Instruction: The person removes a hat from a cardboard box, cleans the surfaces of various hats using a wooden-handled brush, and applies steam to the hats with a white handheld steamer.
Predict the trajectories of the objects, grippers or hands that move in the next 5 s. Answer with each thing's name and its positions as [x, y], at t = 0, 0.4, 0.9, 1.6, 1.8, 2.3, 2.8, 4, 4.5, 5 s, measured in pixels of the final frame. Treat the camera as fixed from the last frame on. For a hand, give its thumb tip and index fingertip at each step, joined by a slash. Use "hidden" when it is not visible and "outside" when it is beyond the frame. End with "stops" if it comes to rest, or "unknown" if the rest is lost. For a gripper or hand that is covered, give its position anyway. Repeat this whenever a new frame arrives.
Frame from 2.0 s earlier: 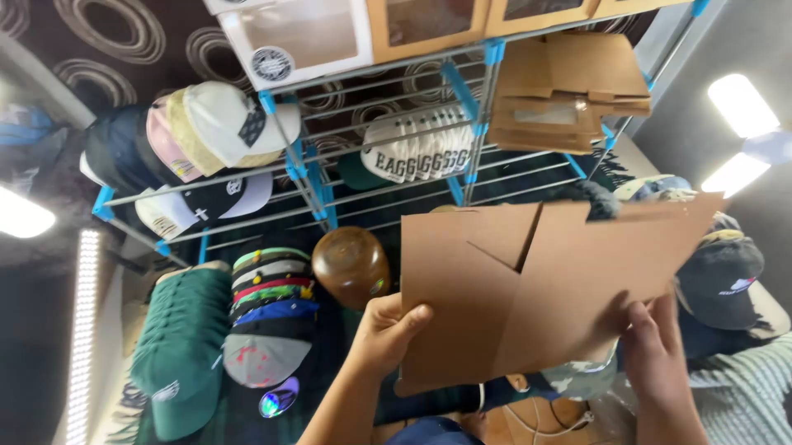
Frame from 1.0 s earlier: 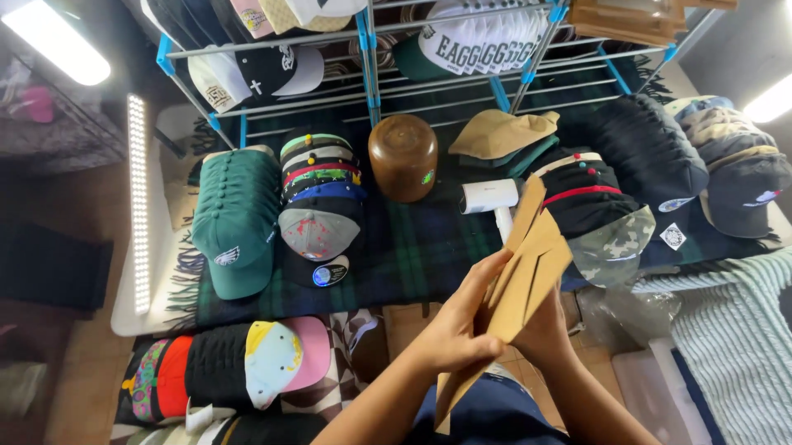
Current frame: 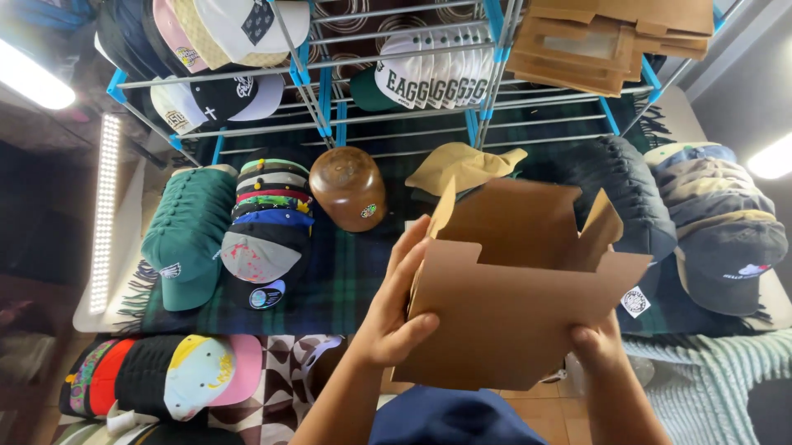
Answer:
brown cardboard window box: [514, 284] [549, 268] [525, 271] [407, 275] [365, 270] [278, 255] [295, 255] [368, 246] [373, 233] [346, 243]
left hand: [432, 317]/[430, 242] [474, 342]/[448, 213] [460, 358]/[440, 254] [324, 277]/[347, 225] [299, 269]/[312, 220] [228, 243]/[244, 204] [195, 269]/[232, 219] [297, 248]/[276, 203] [302, 244]/[302, 195] [275, 250]/[278, 200]
right hand: [600, 323]/[598, 243] [648, 322]/[626, 240] [631, 323]/[593, 249] [507, 337]/[483, 241] [446, 324]/[435, 250] [328, 314]/[316, 290] [364, 275]/[384, 241] [445, 245]/[451, 212] [447, 246]/[462, 207] [396, 252]/[412, 196]

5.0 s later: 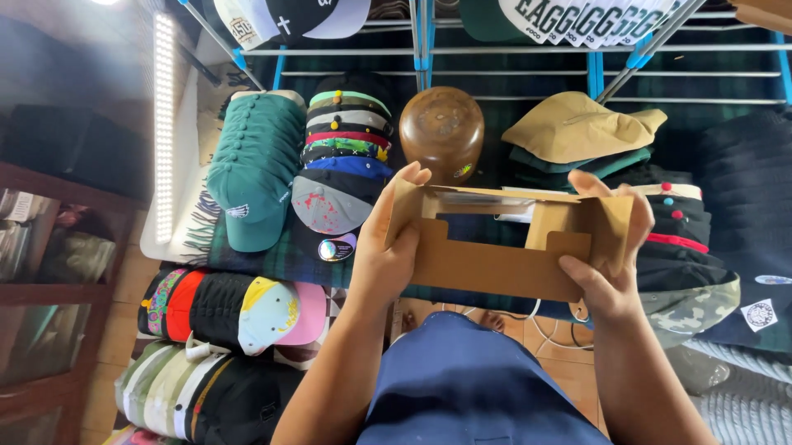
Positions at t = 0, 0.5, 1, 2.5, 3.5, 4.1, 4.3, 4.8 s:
brown cardboard window box: [507, 241] [529, 259] [499, 268] [489, 285] [497, 302] [498, 311] [502, 310] [510, 309]
left hand: [406, 233]/[419, 170] [441, 289]/[458, 235] [432, 210]/[479, 214] [394, 365]/[440, 260] [391, 349]/[450, 244] [435, 313]/[450, 271] [420, 336]/[451, 277] [357, 397]/[412, 222]
right hand: [567, 258]/[621, 195] [597, 267]/[653, 194] [577, 278]/[589, 219] [587, 336]/[533, 260] [619, 325]/[546, 230] [600, 359]/[530, 273] [616, 373]/[540, 280] [659, 350]/[610, 212]

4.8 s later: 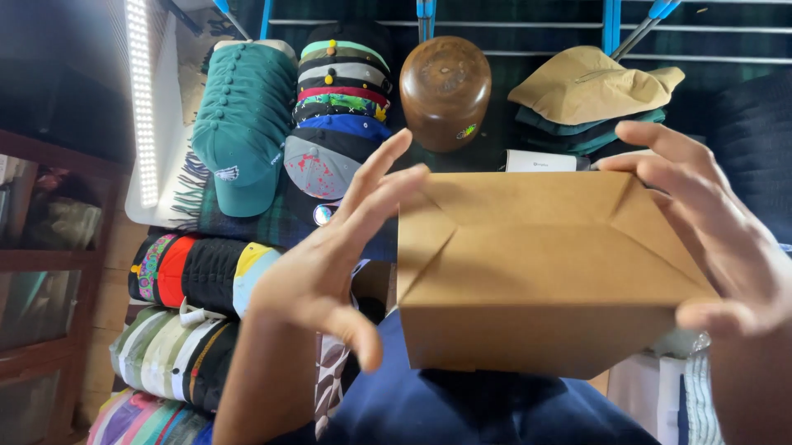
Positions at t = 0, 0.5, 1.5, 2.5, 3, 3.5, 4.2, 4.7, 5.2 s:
brown cardboard window box: [526, 274] [489, 235] [462, 218] [458, 200] [457, 211] [460, 212] [467, 220] [470, 222] [476, 224]
left hand: [365, 368]/[423, 177] [414, 179]/[418, 204] [391, 192]/[390, 174] [423, 174]/[417, 154] [423, 189]/[416, 178] [427, 190]/[419, 179] [443, 209]/[435, 188] [446, 203]/[437, 185] [454, 200]/[446, 182]
right hand: [692, 317]/[647, 166] [558, 174]/[513, 165] [542, 206]/[551, 189] [506, 173]/[507, 164] [500, 190]/[502, 178] [498, 190]/[503, 186] [471, 199]/[472, 191] [483, 188]/[484, 184] [483, 183]/[468, 176]

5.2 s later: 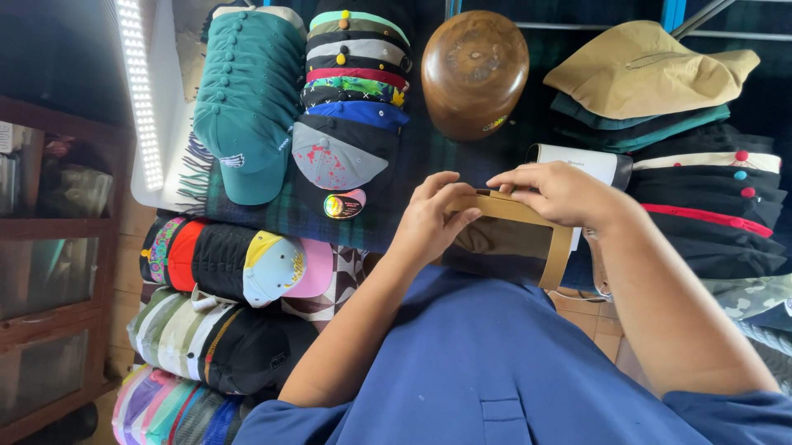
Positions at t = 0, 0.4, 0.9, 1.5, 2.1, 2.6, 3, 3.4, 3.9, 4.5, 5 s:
right hand: [513, 196]/[496, 185] [531, 211]/[490, 197] [531, 204]/[499, 191] [524, 199]/[504, 195] [525, 199]/[508, 197] [526, 201]/[509, 198] [525, 202]/[509, 199] [526, 203]/[511, 200] [527, 205]/[508, 199] [517, 208]/[510, 197] [516, 209]/[509, 206]

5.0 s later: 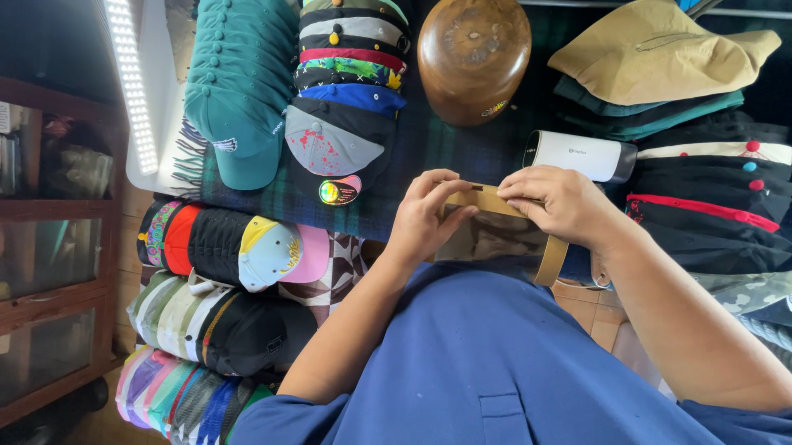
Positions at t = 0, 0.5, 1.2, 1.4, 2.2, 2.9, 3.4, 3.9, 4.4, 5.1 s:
brown cardboard window box: [495, 231] [495, 231] [493, 232] [492, 231] [491, 230] [489, 216] [489, 238] [486, 239] [478, 219] [476, 231]
left hand: [474, 209]/[468, 185] [475, 208]/[467, 181] [483, 200]/[475, 193] [478, 198]/[481, 177] [494, 197]/[488, 192] [468, 175]/[469, 142] [463, 219]/[467, 192] [465, 197]/[469, 195] [451, 221]/[441, 172] [447, 285]/[467, 191]
right hand: [509, 200]/[502, 196] [513, 196]/[510, 193] [511, 201]/[506, 199] [512, 200]/[506, 198] [505, 197]/[512, 193] [536, 185]/[529, 179] [519, 196]/[511, 193] [500, 202]/[493, 200] [504, 237]/[509, 194] [462, 288]/[473, 197]

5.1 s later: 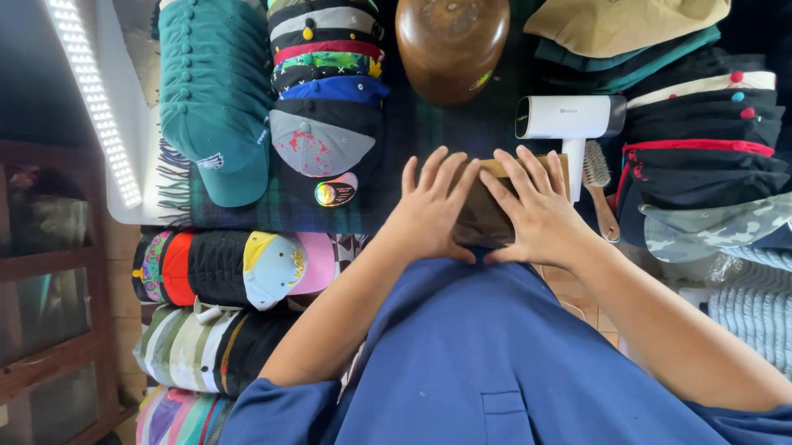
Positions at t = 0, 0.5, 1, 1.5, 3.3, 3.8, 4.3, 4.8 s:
brown cardboard window box: [489, 204] [481, 214] [484, 244] [484, 210] hidden hidden hidden hidden
left hand: [468, 263]/[474, 165] [473, 260]/[468, 165] [458, 223]/[455, 201] [433, 280]/[424, 227] unknown
right hand: [484, 264]/[482, 170] [478, 262]/[482, 172] [533, 203]/[565, 165] [469, 290]/[522, 221] unknown

